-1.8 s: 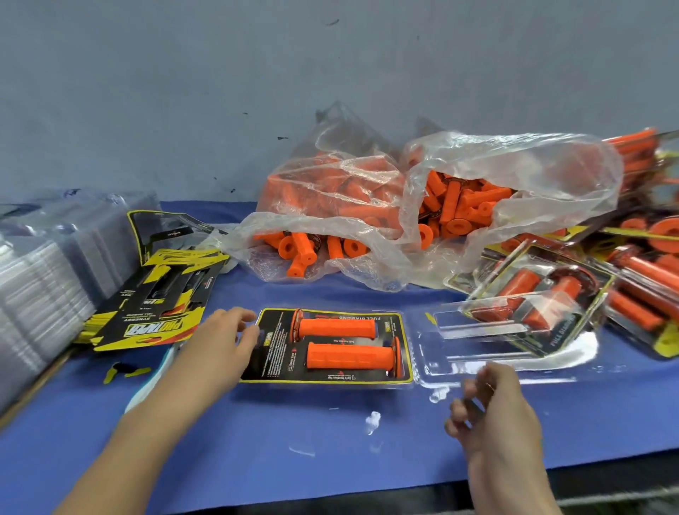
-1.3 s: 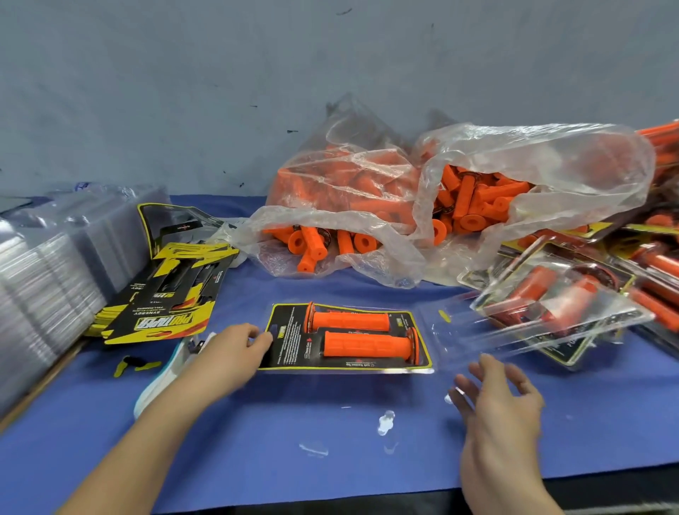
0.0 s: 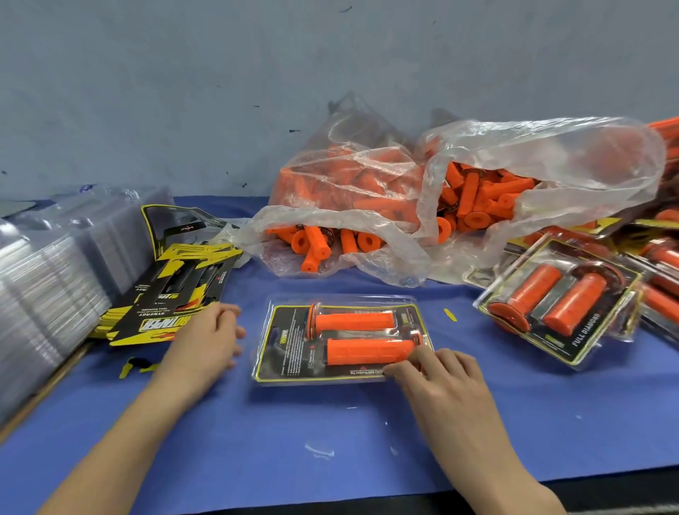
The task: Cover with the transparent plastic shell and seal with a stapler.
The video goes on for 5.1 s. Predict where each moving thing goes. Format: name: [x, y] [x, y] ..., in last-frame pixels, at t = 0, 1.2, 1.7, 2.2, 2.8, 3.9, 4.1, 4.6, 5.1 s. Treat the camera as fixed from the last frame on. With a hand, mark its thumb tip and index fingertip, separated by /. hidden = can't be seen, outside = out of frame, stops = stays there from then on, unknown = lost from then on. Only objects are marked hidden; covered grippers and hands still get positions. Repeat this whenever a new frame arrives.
clear blister pack with two orange grips: [345, 340] [373, 335] [356, 343] [340, 339] [353, 342] [373, 341] [392, 338] [385, 339] [375, 339]
left hand: [227, 312]/[241, 311] [324, 372]/[319, 379] [300, 384]/[306, 387] [304, 391]/[302, 384] [344, 399]/[331, 401] [363, 376]/[354, 381] [323, 368]/[316, 372] [343, 405]/[338, 399] [339, 392]/[339, 392]
right hand: [422, 384]/[395, 374] [451, 383]/[431, 367] [417, 361]/[396, 360] [362, 393]/[367, 395] [362, 403]/[364, 407] [398, 385]/[386, 384] [407, 372]/[406, 374] [387, 396]/[370, 396] [351, 401]/[361, 403]

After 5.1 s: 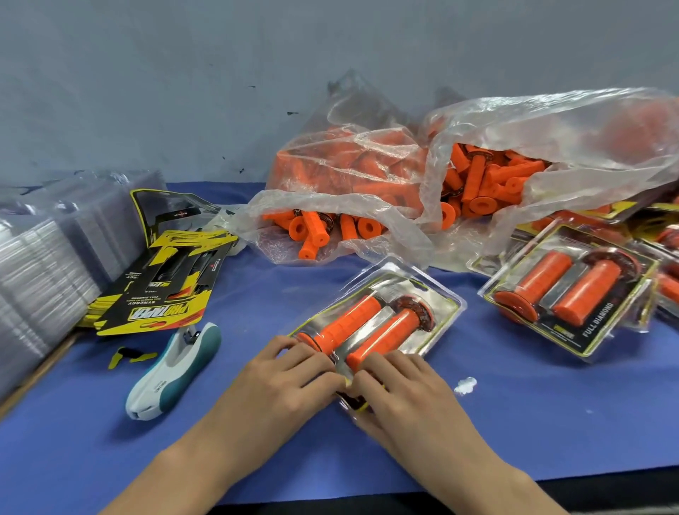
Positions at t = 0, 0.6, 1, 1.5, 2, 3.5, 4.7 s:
clear blister pack with two orange grips: [373, 329] [374, 330] [373, 336] [379, 334] [381, 333] [332, 334] [385, 328]
left hand: [336, 384]/[335, 385] [323, 371]/[318, 367] [341, 383]/[337, 377] [345, 375]/[335, 376] [345, 376]/[334, 380] [372, 400]/[362, 405] [310, 345]/[305, 349]
right hand: [348, 394]/[359, 396] [365, 389]/[378, 392] [350, 389]/[367, 392] [367, 385]/[365, 386] [366, 384]/[370, 384] [375, 403]/[383, 397] [409, 364]/[407, 357]

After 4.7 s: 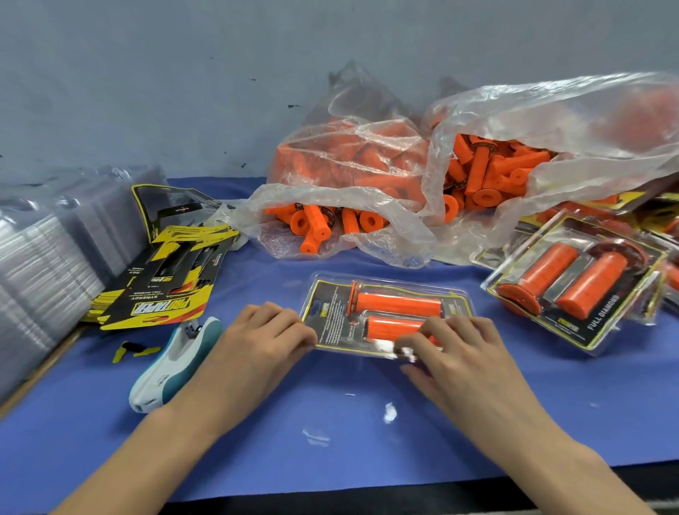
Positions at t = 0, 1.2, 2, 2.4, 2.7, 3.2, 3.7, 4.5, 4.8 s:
clear blister pack with two orange grips: [386, 322] [385, 323] [391, 324] [389, 324] [390, 325] [389, 328] [394, 330] [380, 340] [345, 332]
teal and white stapler: [172, 364] [185, 354] [299, 384] [309, 382] [308, 381] [305, 391] [301, 387] [162, 361] [162, 361]
left hand: [311, 339]/[306, 343] [211, 362]/[167, 355] [318, 330]/[329, 378] [327, 331]/[338, 376] [329, 331]/[339, 374] [329, 330]/[337, 384] [324, 329]/[337, 379] [277, 312]/[265, 292] [293, 347]/[293, 357]
right hand: [410, 357]/[408, 350] [386, 389]/[353, 357] [381, 373]/[349, 341] [382, 372]/[349, 344] [382, 377]/[350, 346] [335, 358]/[322, 325] [337, 370]/[325, 320] [368, 387]/[354, 389] [402, 367]/[388, 367]

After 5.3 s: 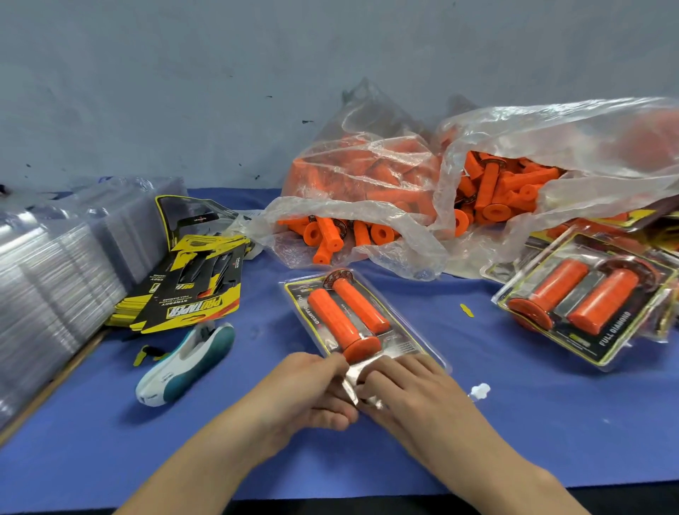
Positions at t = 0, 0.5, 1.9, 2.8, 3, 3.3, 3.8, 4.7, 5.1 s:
clear blister pack with two orange grips: [359, 331] [359, 326] [379, 320] [381, 320] [382, 321] [384, 325] [388, 324] [391, 325] [393, 328]
teal and white stapler: [186, 364] [186, 364] [203, 344] [294, 380] [311, 372] [319, 368] [324, 376] [333, 376] [329, 386]
left hand: [347, 369]/[360, 388] [314, 334]/[315, 341] [240, 344]/[205, 336] [324, 336]/[338, 366] [331, 325]/[350, 356] [341, 325]/[357, 357] [345, 329]/[359, 362] [351, 328]/[367, 364] [353, 332]/[362, 366]
right hand: [365, 406]/[369, 403] [412, 389]/[405, 387] [352, 353]/[359, 352] [353, 345]/[348, 346] [351, 349]/[347, 350] [357, 361]/[351, 361] [355, 358]/[358, 358] [368, 357]/[360, 329] [363, 364]/[341, 333]

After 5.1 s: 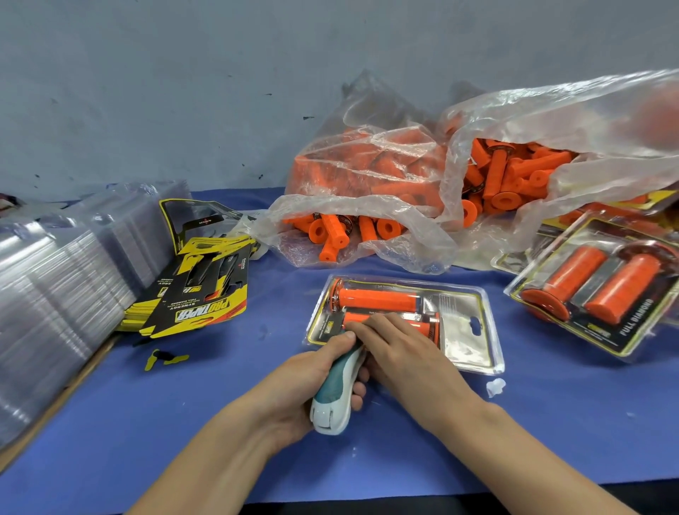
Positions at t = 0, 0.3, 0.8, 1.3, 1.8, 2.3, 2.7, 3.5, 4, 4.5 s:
clear blister pack with two orange grips: [403, 324] [404, 320] [406, 322] [404, 322] [404, 320] [354, 244] [380, 291] [401, 328] [389, 344] [386, 358]
teal and white stapler: [338, 387] [332, 383] [218, 351] [204, 368] stops
left hand: [362, 330]/[373, 364] [359, 328]/[371, 368] [244, 356]/[203, 341] [341, 374]/[352, 350] [351, 332]/[344, 334] [295, 283]/[311, 292] [332, 303]/[351, 316] [341, 309]/[374, 345] [329, 263]/[359, 284] [323, 243]/[351, 255]
right hand: [373, 362]/[350, 331] [377, 350]/[353, 312] [372, 336]/[377, 346] [375, 342]/[378, 348] [369, 334]/[368, 314] [434, 263]/[404, 264] [440, 266]/[402, 289] [454, 253]/[422, 264] [429, 259]/[401, 278] [433, 255]/[389, 278]

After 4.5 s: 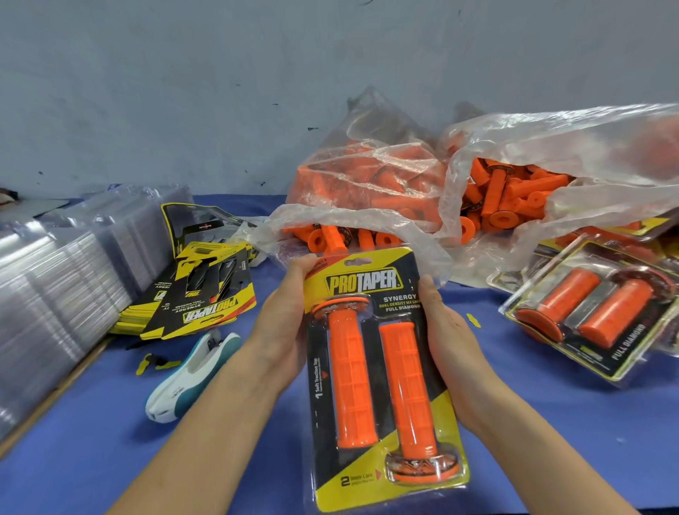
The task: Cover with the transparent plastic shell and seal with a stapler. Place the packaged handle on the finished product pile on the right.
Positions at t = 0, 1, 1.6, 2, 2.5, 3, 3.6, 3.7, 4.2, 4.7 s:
clear blister pack with two orange grips: [379, 374] [375, 283] [413, 265] [542, 195] [612, 140] [645, 114] hidden hidden hidden hidden
left hand: [322, 256]/[348, 268] [327, 279]/[349, 284] [332, 268]/[374, 297] [505, 226]/[499, 220] unknown
right hand: [429, 273]/[385, 294] [438, 293]/[436, 328] [496, 272]/[464, 306] [615, 235]/[575, 257] unknown

